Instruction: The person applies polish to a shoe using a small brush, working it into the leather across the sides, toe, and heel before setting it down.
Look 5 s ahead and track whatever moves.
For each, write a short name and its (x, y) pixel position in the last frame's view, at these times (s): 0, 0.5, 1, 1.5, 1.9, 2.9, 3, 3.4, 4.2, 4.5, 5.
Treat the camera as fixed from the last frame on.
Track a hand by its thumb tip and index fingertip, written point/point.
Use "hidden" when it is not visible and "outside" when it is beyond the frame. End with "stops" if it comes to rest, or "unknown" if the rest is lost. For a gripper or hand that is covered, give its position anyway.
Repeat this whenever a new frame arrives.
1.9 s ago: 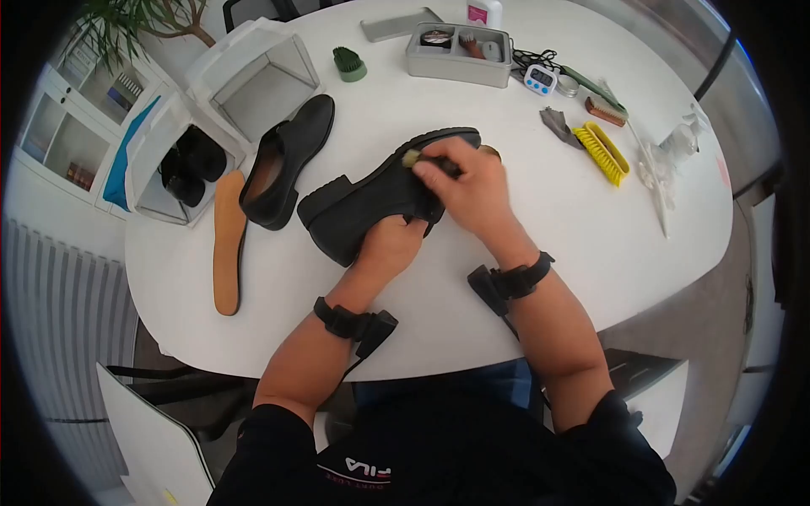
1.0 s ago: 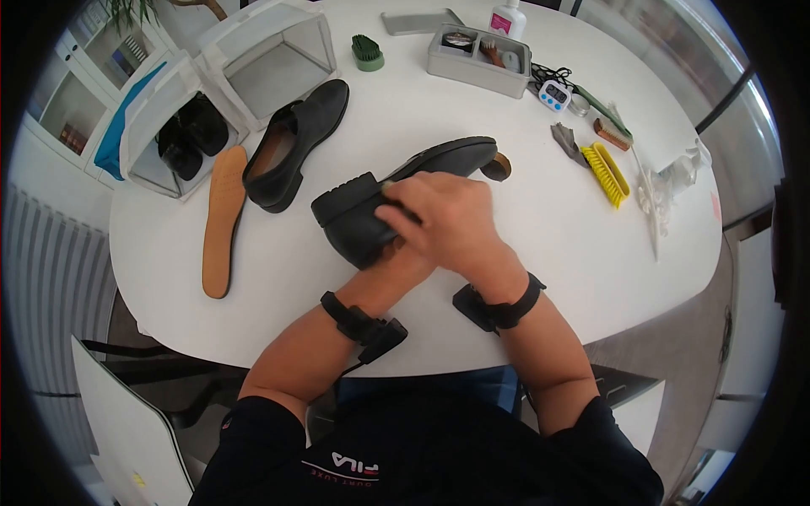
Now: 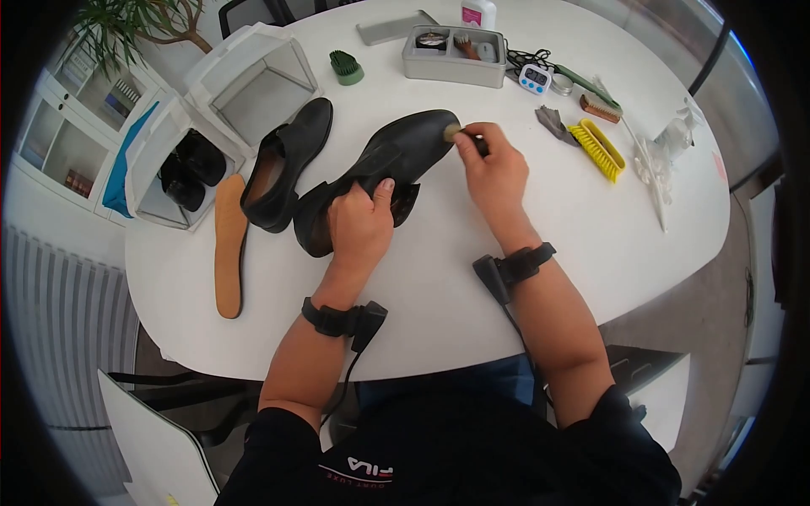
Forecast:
black leather lace-up shoe: (377, 170) (382, 172) (392, 168) (384, 177) (378, 169) (387, 159) (386, 161) (382, 162) (391, 161) (396, 167) (407, 158)
small dark-handled polish brush: (468, 139) (426, 174) (479, 135) (479, 149) (467, 150) (413, 178) (440, 159) (400, 191) (402, 191) (434, 166) (396, 195)
left hand: (389, 178)/(378, 187) (399, 185)/(385, 195) (383, 167)/(375, 172) (381, 145)/(370, 151) (374, 142)/(375, 142) (389, 125)/(387, 133) (388, 124)/(386, 137) (323, 161)/(312, 151) (367, 217)/(350, 159) (373, 222)/(358, 160) (380, 220)/(363, 161)
right hand: (448, 141)/(460, 137) (411, 174)/(423, 168) (475, 126)/(474, 135) (465, 143)/(474, 146) (450, 152)/(458, 149) (397, 184)/(406, 173) (426, 159)/(438, 152) (390, 199)/(400, 187) (397, 189)/(408, 179) (423, 162)/(434, 159) (392, 190)/(401, 179)

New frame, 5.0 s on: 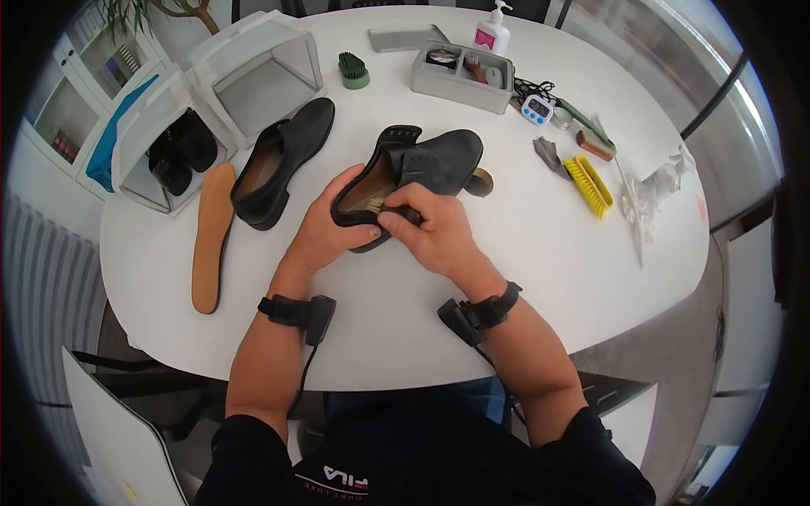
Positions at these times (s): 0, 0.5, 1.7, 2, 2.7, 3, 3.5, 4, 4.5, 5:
black leather lace-up shoe: (410, 173) (406, 174) (385, 173) (383, 171) (387, 178) (388, 176) (385, 175) (383, 179) (390, 181) (400, 184)
small dark-handled polish brush: (396, 210) (411, 195) (375, 227) (434, 183) (419, 188) (368, 228) (407, 196) (426, 186) (421, 193) (430, 195)
left hand: (376, 233)/(364, 170) (372, 218)/(356, 165) (337, 180)/(346, 171) (340, 180)/(347, 172) (352, 194)/(358, 184) (353, 195)/(359, 186) (349, 192)/(354, 184) (360, 202)/(354, 193) (376, 226)/(361, 195) (361, 202)/(373, 193)
right hand: (393, 204)/(403, 194) (399, 198)/(409, 189) (369, 231)/(380, 218) (420, 186)/(432, 181) (405, 185)/(420, 179) (354, 237)/(366, 223) (394, 197)/(410, 188) (413, 188)/(427, 181) (406, 196)/(416, 189) (420, 196)/(425, 196)

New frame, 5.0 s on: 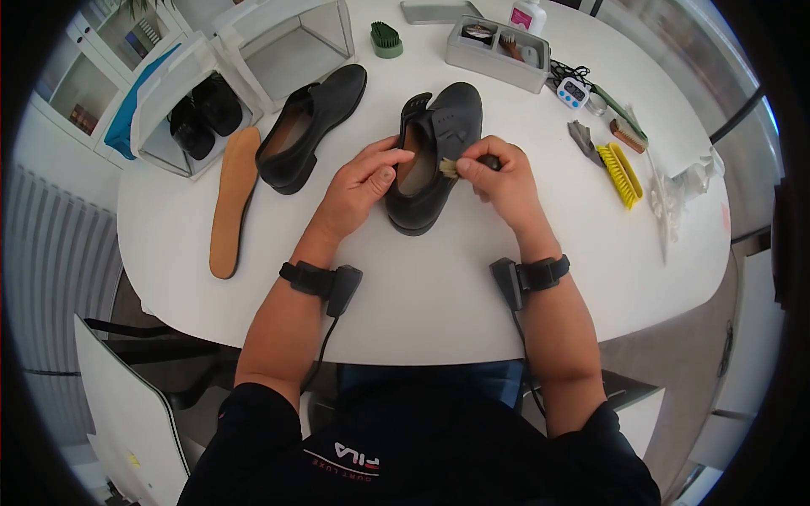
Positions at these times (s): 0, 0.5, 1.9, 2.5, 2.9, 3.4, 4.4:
black leather lace-up shoe: (435, 152) (448, 155) (434, 146) (425, 142) (430, 136) (428, 138) (440, 150)
small dark-handled polish brush: (466, 166) (517, 140) (527, 137) (496, 137) (472, 149) (479, 142) (519, 133)
left hand: (394, 167)/(406, 159) (469, 236)/(451, 201) (387, 205)/(373, 151) (378, 208)/(361, 157) (369, 205)/(372, 140) (354, 199)/(375, 150) (368, 205)/(393, 161)
right hand: (455, 165)/(459, 167) (514, 130)/(514, 139) (519, 128)/(518, 135) (487, 138)/(498, 135) (457, 151)/(472, 145) (469, 141)/(481, 137) (503, 128)/(512, 129)

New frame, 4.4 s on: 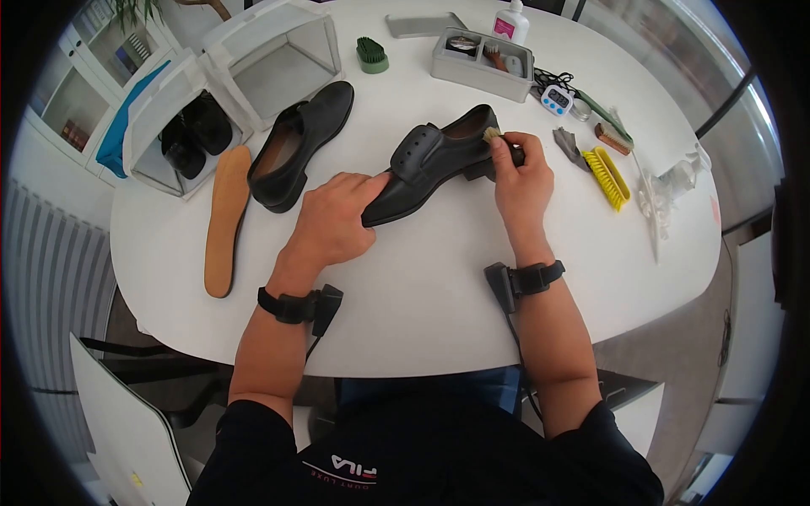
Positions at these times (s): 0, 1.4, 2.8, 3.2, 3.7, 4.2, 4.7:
black leather lace-up shoe: (428, 164) (426, 158) (432, 167) (429, 165) (424, 151) stops
small dark-handled polish brush: (505, 144) (507, 146) (491, 148) (475, 156) (447, 170) (404, 198) (425, 186)
right hand: (489, 140)/(498, 141) (498, 140)/(507, 142) (469, 150)/(480, 148) (450, 159)/(462, 156) (433, 173)/(444, 168) (392, 209)/(403, 197) (422, 184)/(434, 176)

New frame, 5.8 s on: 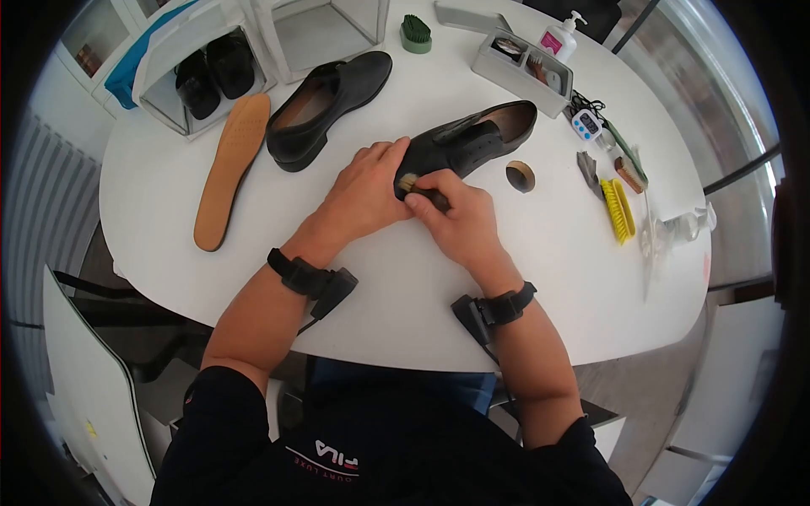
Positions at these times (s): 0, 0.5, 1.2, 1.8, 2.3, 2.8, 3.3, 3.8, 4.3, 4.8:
black leather lace-up shoe: (463, 147) (457, 146) (452, 142) (453, 140) (437, 122) (458, 131) (445, 162) (443, 163) (448, 176) (447, 169)
small dark-handled polish brush: (424, 191) (473, 174) (464, 177) (430, 206) (478, 177) (525, 168) (529, 165) (531, 165) (499, 169) (540, 168)
left hand: (417, 204)/(400, 138) (409, 209)/(389, 143) (405, 219)/(394, 144) (411, 218)/(398, 152) (421, 240)/(435, 203) (427, 146)/(435, 105) (420, 201)/(422, 183) (422, 200)/(422, 189) (432, 209)/(434, 209) (427, 195)/(425, 163)
right hand: (423, 188)/(434, 182) (458, 172)/(470, 168) (453, 174)/(466, 169) (425, 201)/(436, 193) (468, 172)/(477, 170) (519, 164)/(527, 167) (515, 157)/(524, 159) (515, 158)/(523, 163) (488, 165)/(497, 163) (527, 158)/(537, 160)

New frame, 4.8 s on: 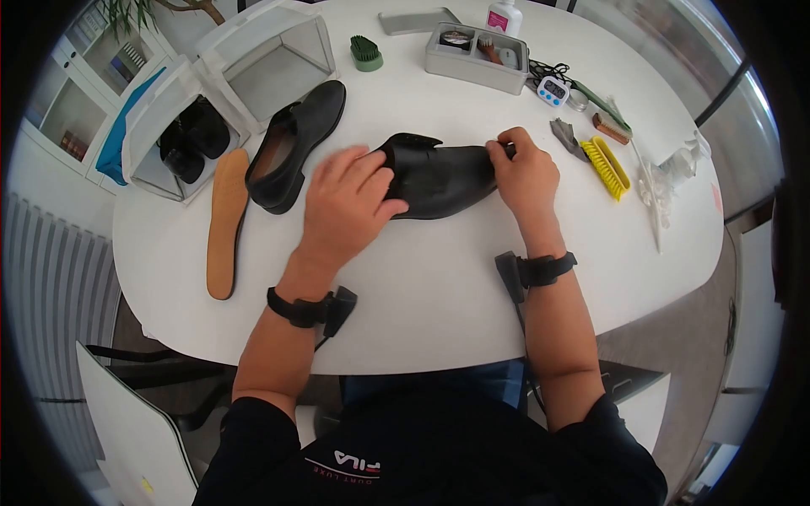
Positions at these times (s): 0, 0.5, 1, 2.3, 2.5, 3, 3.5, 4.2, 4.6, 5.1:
black leather lace-up shoe: (408, 177) (400, 175) (400, 170) (401, 159) (405, 159) (409, 157) (408, 156) (409, 160) stops
small dark-handled polish brush: (505, 149) (475, 158) (465, 163) (427, 176) (438, 169) (386, 208) (385, 202) (466, 159) (482, 149) (473, 154)
left hand: (396, 207)/(384, 178) (373, 182)/(346, 164) (357, 173)/(335, 141) (360, 167)/(348, 156) (369, 171)/(356, 157) (366, 173)/(360, 155) (366, 172)/(361, 155) (366, 172)/(363, 158) (389, 192)/(366, 156) (377, 188)/(362, 157)
right hand: (489, 143)/(501, 142) (462, 156)/(470, 156) (445, 167)/(459, 164) (413, 181)/(426, 171) (424, 172)/(436, 164) (383, 201)/(395, 190) (377, 211)/(387, 195) (450, 167)/(462, 158) (468, 148)/(483, 146) (458, 151)/(471, 150)

